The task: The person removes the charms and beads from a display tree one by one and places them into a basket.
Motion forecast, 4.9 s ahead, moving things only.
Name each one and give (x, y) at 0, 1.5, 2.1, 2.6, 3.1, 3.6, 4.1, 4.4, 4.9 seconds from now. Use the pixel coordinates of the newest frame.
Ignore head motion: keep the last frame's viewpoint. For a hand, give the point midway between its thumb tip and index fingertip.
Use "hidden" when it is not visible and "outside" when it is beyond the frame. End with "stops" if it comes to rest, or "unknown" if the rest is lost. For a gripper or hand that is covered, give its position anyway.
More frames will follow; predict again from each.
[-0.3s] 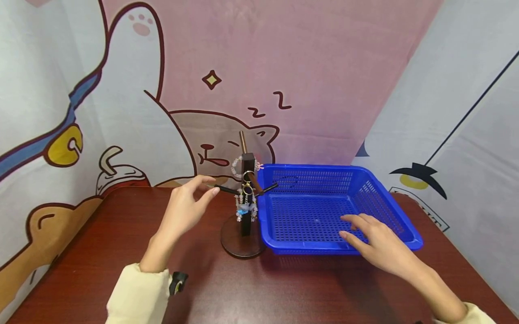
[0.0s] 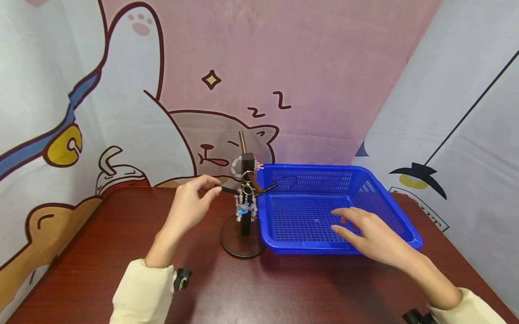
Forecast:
gold keyring with blue charm: (247, 198) (247, 198) (247, 198) (247, 196) (253, 197) (256, 200) (263, 206) (265, 208) (269, 213)
right hand: (337, 223) (270, 205) (261, 195) (261, 195) (265, 198) (268, 205) (275, 209) (279, 211) (284, 214)

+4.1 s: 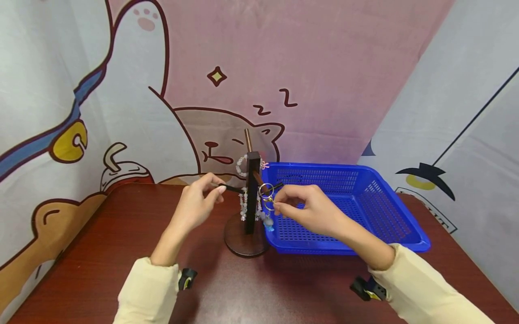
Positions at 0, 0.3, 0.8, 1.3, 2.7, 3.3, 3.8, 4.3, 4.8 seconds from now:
gold keyring with blue charm: (268, 205) (270, 208) (275, 213) (285, 216) (296, 227) (295, 235) stops
right hand: (281, 209) (285, 211) (290, 214) (299, 213) (308, 225) (306, 218) (302, 214) (289, 213) (273, 215)

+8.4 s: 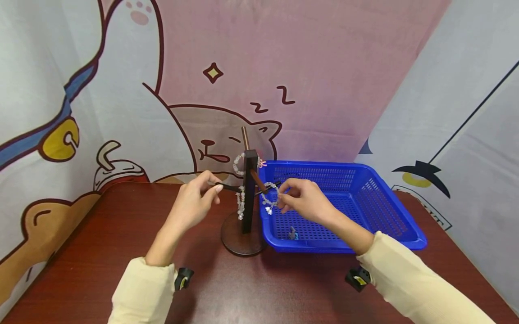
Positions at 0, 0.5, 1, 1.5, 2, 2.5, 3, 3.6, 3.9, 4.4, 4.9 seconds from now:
clear bead bracelet with white charm: (270, 195) (276, 192) (281, 191) (286, 195) (288, 206) (291, 222) (282, 234) stops
right hand: (284, 198) (289, 195) (294, 194) (298, 198) (301, 208) (304, 223) (306, 224) (299, 206) (294, 196) (286, 185) (283, 185)

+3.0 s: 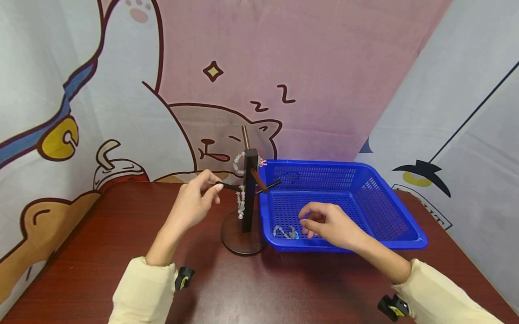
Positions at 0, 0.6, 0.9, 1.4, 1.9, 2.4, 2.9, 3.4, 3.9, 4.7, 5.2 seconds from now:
left hand: (227, 185) (226, 185) (226, 186) (226, 186) (227, 186) (227, 186) (227, 186) (226, 183) (226, 176) (227, 171) (232, 184)
right hand: (306, 223) (299, 205) (294, 195) (287, 184) (283, 184) (284, 183) (284, 184) (285, 189) (285, 198) stops

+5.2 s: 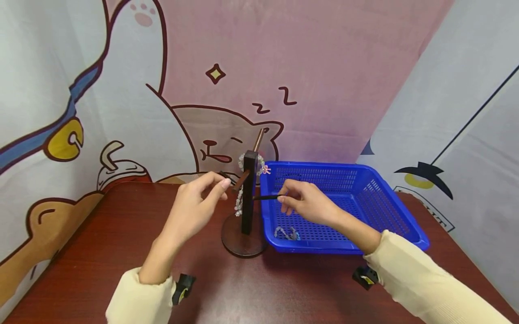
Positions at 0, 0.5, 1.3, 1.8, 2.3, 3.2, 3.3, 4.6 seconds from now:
left hand: (234, 184) (242, 194) (241, 194) (227, 185) (220, 173) (216, 161) stops
right hand: (285, 201) (285, 201) (286, 201) (283, 211) (274, 218) (260, 224) (259, 224) (269, 194)

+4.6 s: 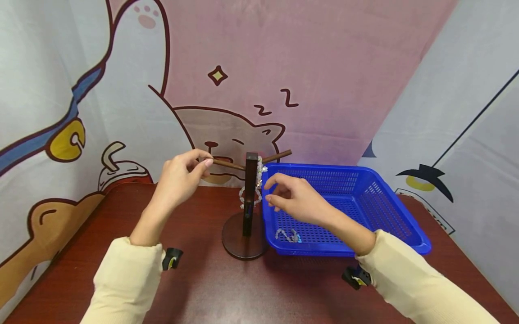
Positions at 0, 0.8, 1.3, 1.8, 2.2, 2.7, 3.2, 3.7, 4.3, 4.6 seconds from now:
pale bead bracelet with pink charm: (260, 172) (259, 173) (260, 173) (263, 172) (266, 171) (272, 166) (279, 163) (286, 160) (294, 158) (298, 159)
right hand: (271, 196) (264, 191) (266, 193) (274, 191) (281, 188) (290, 181) (297, 176) (304, 172) (311, 168) (314, 167)

